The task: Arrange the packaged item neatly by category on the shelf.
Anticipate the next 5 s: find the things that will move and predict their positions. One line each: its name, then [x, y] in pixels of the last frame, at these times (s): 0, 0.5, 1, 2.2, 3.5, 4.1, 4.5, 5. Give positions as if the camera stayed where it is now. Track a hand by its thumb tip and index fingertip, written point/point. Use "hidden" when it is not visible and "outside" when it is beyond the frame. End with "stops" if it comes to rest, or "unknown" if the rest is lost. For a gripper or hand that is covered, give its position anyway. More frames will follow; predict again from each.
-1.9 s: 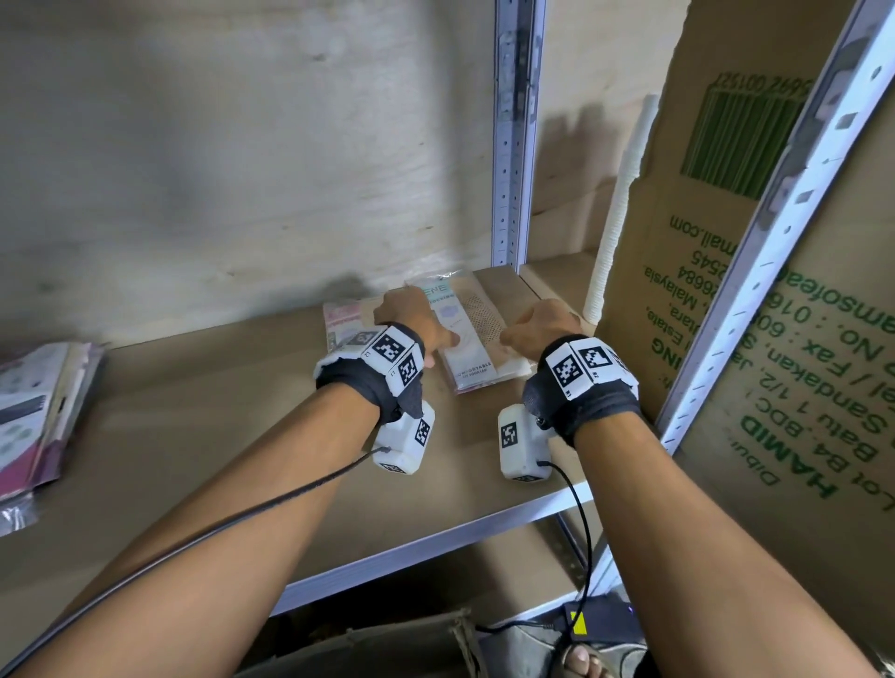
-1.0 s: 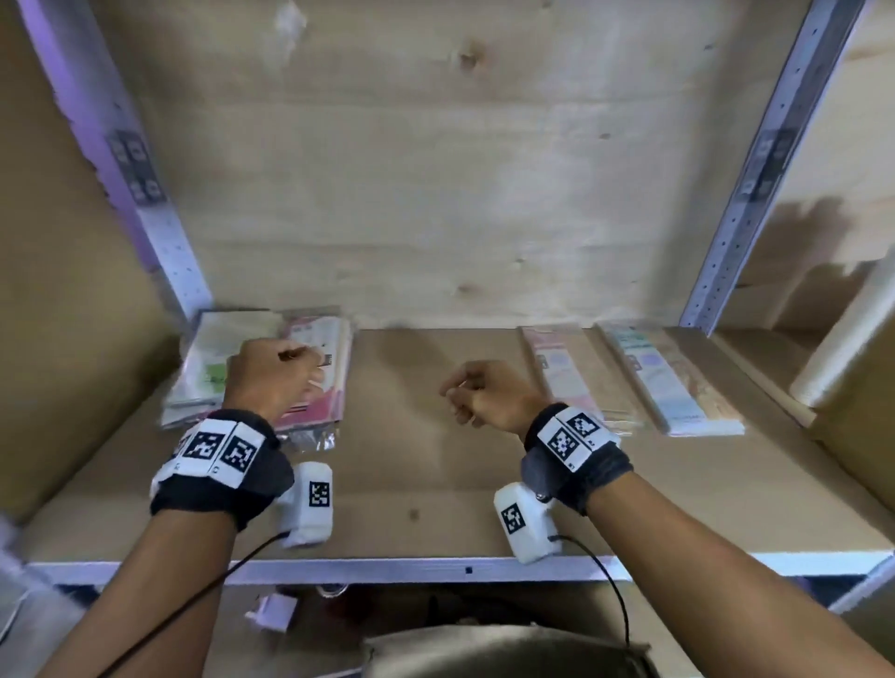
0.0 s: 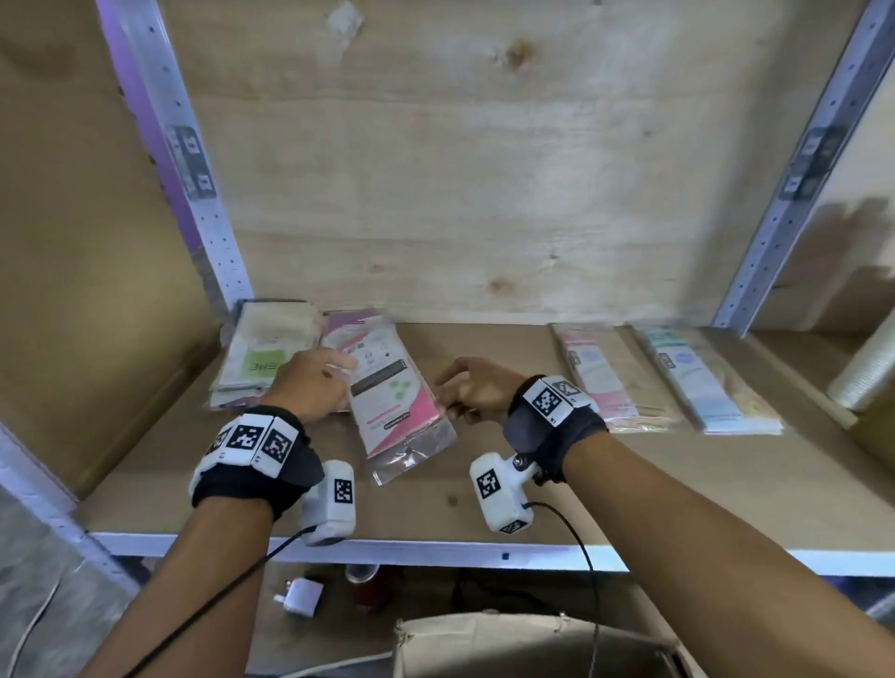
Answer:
beige stockings packet with pink label: [389, 394] [500, 373] [500, 348] [516, 399] [507, 385] [517, 400] [573, 348] [619, 342]
left hand: [338, 387]/[355, 371] [469, 384]/[466, 373] [493, 335]/[498, 342] [420, 305]/[430, 338] [416, 330]/[427, 345] [427, 323]/[443, 347] [532, 336]/[540, 366] [619, 392]/[604, 382]
right hand: [442, 406]/[439, 397] [555, 360]/[539, 350] [546, 416]/[537, 393] [599, 421]/[596, 410] [600, 393]/[603, 387] [608, 397]/[598, 401] [645, 379]/[641, 375] [663, 387]/[664, 383]

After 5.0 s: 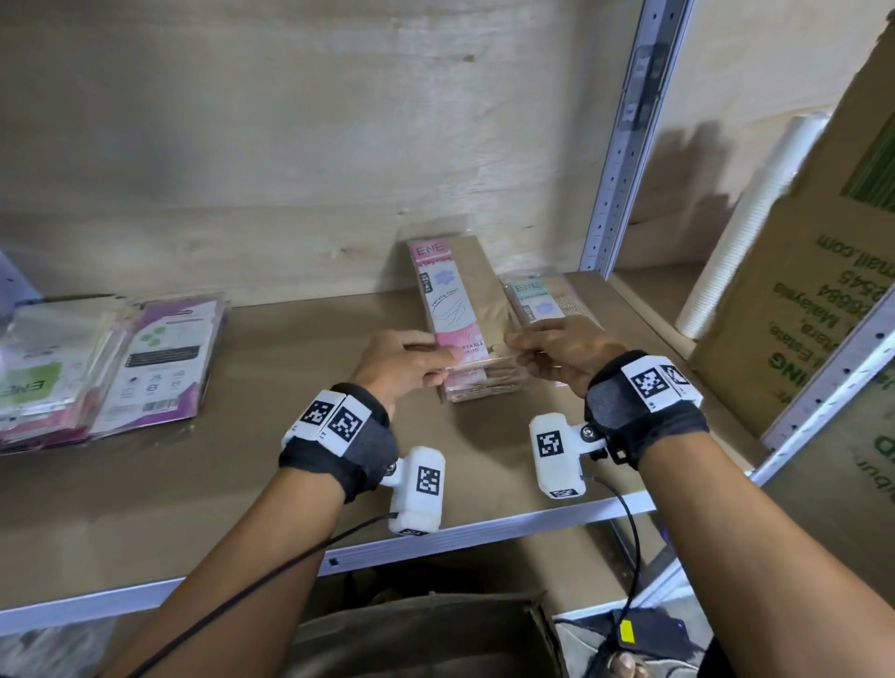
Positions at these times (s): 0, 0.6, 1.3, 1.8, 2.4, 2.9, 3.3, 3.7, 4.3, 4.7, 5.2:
beige stockings packet with pink label: [460, 302] [468, 331] [456, 314] stops
purple and white socks packet: [162, 362] [162, 362] [162, 362] [162, 362] [136, 366] [152, 364] [242, 350] [312, 380] [383, 381] [391, 382] [386, 372]
left hand: [459, 358]/[450, 348] [469, 372]/[444, 351] [403, 323]/[387, 329] [211, 340]/[212, 343] [77, 365]/[86, 375] [71, 402]/[93, 375] [166, 365]/[176, 337] [188, 300]/[202, 311] [267, 304]/[281, 324] [276, 324]/[270, 342] [255, 311]/[250, 338]
right hand: [507, 345]/[511, 340] [503, 363]/[516, 354] [508, 324]/[522, 316] [374, 346]/[375, 337] [160, 396]/[184, 391] [206, 386]/[203, 378] [282, 362]/[274, 355] [382, 386]/[365, 378] [461, 363]/[449, 360] [468, 358]/[456, 354] [461, 345]/[450, 346]

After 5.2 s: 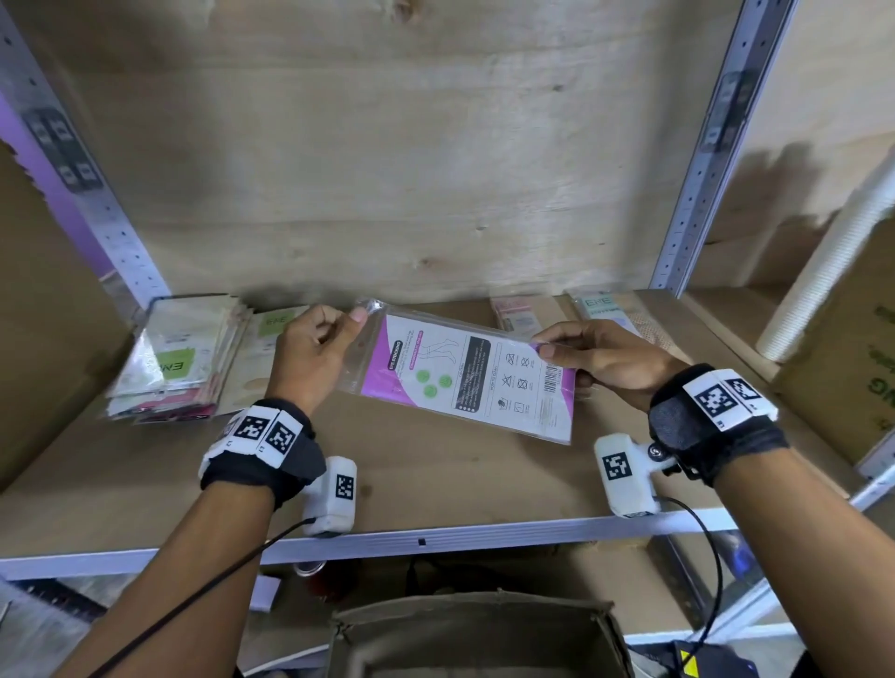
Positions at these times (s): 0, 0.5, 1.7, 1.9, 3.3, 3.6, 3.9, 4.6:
purple and white socks packet: [468, 373] [454, 371] [415, 373] [428, 367] [624, 313] [638, 339] stops
left hand: [360, 311]/[352, 335] [333, 297]/[343, 327] [382, 326]/[391, 332] [394, 330]/[400, 337] [637, 347]/[606, 328] [646, 354]/[603, 325] [647, 359]/[605, 334] [614, 317]/[580, 303]
right hand: [542, 352]/[531, 352] [527, 351]/[518, 348] [463, 384]/[462, 367] [474, 389]/[473, 373] [679, 339]/[676, 325] [686, 353]/[687, 345] [685, 359]/[685, 357] [686, 323]/[680, 316]

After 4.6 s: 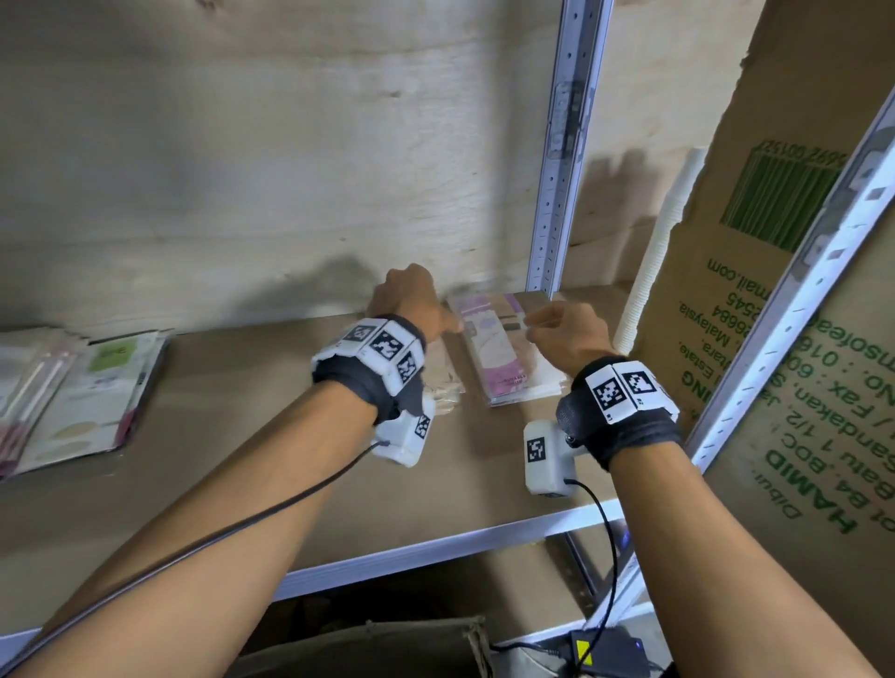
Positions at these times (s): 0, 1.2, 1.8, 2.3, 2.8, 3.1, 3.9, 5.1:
green striped foot socks packet: [95, 397] [69, 402] [62, 413] [145, 400] [259, 400] [265, 420] [233, 385] [213, 408]
left hand: [464, 326]/[433, 313] outside [50, 389]/[75, 407] [144, 370]/[170, 367] [216, 343]/[234, 349] [209, 342]/[220, 360] [263, 403]/[281, 400] [265, 422]/[254, 418]
right hand: [532, 328]/[529, 321] [68, 440]/[143, 390] [141, 395]/[148, 396] [180, 476]/[195, 423] [323, 399]/[326, 372] [330, 410]/[332, 380] [332, 387]/[327, 366] [294, 427]/[313, 395]

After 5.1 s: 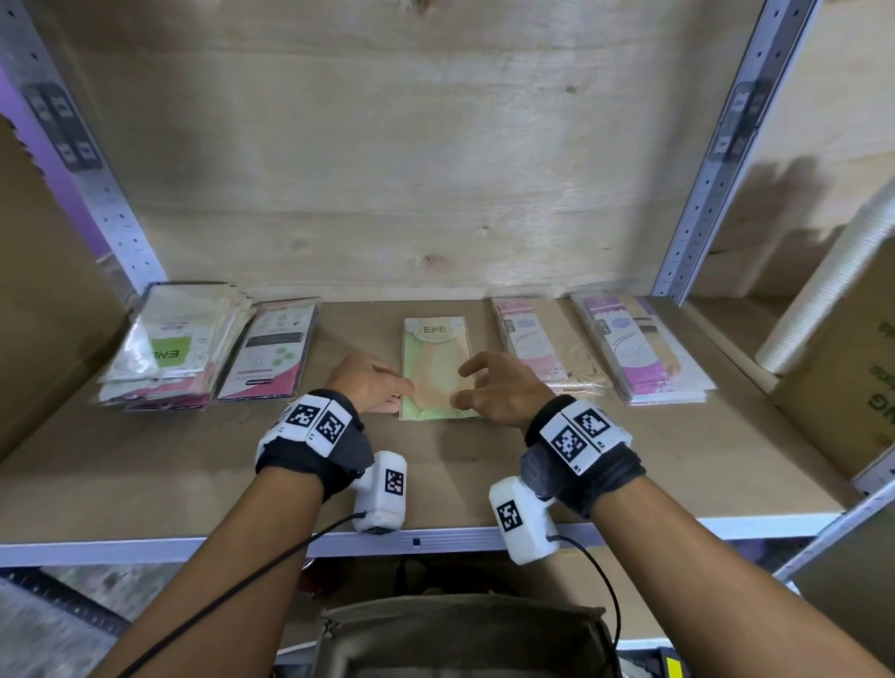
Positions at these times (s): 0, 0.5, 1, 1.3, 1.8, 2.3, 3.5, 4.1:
black stockings packet with pink label: [271, 348] [271, 348] [271, 348] [271, 348] [271, 348] [273, 343] [345, 341] [415, 339]
left hand: [417, 391]/[405, 385] [427, 377]/[413, 368] [433, 378]/[419, 368] [429, 377]/[417, 367] [372, 364]/[362, 354] [288, 345]/[286, 341] [292, 376]/[301, 340] [397, 351]/[405, 348]
right hand: [450, 398]/[461, 371] [451, 389]/[459, 369] [454, 388]/[462, 369] [455, 388]/[462, 368] [451, 389]/[458, 372] [383, 375]/[381, 368] [357, 312]/[355, 318] [454, 388]/[451, 380]

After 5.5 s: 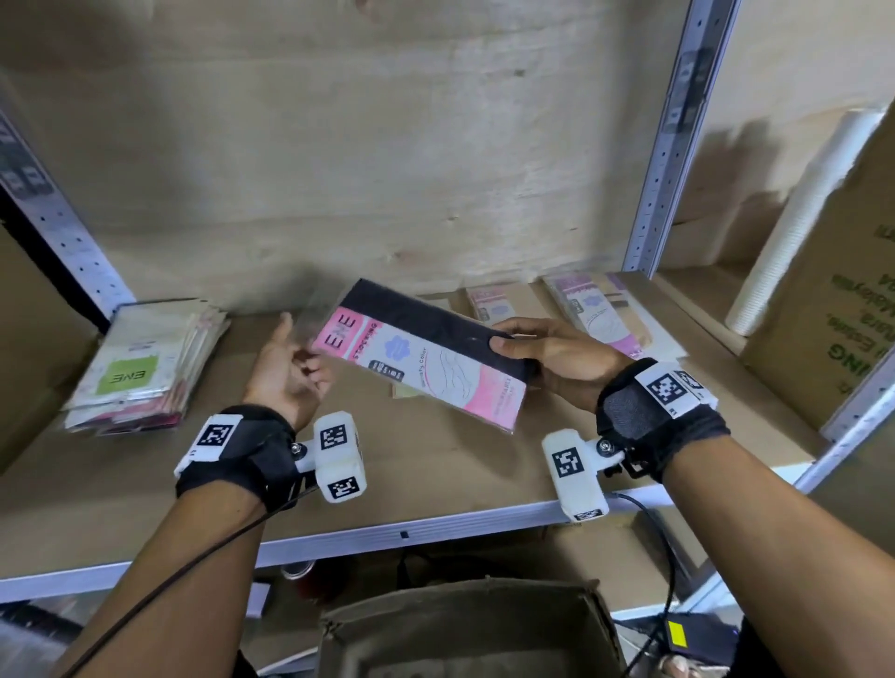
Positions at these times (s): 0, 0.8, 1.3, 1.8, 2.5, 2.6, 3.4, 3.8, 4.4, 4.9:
black stockings packet with pink label: [424, 352] [411, 328] [385, 332] [355, 352] [320, 354] [314, 356] [299, 360] [250, 370] stops
white packet with green ENE label: [134, 358] [134, 358] [134, 358] [134, 358] [134, 358] [134, 358] [134, 358] [134, 358] [143, 352] [173, 353]
left hand: [293, 315]/[317, 336] [398, 369]/[397, 358] [354, 367]/[359, 356] [347, 402]/[346, 382] [311, 401]/[304, 388] [312, 403]/[305, 390] [303, 399]/[301, 390] [210, 349]/[214, 345] [103, 390]/[105, 390] [138, 390]/[130, 349]
right hand: [490, 344]/[482, 343] [443, 360]/[455, 340] [418, 369]/[432, 352] [393, 385]/[410, 372] [354, 387]/[373, 376] [348, 390]/[363, 378] [353, 391]/[366, 380] [314, 352]/[323, 342] [155, 376]/[165, 368] [206, 343]/[205, 336]

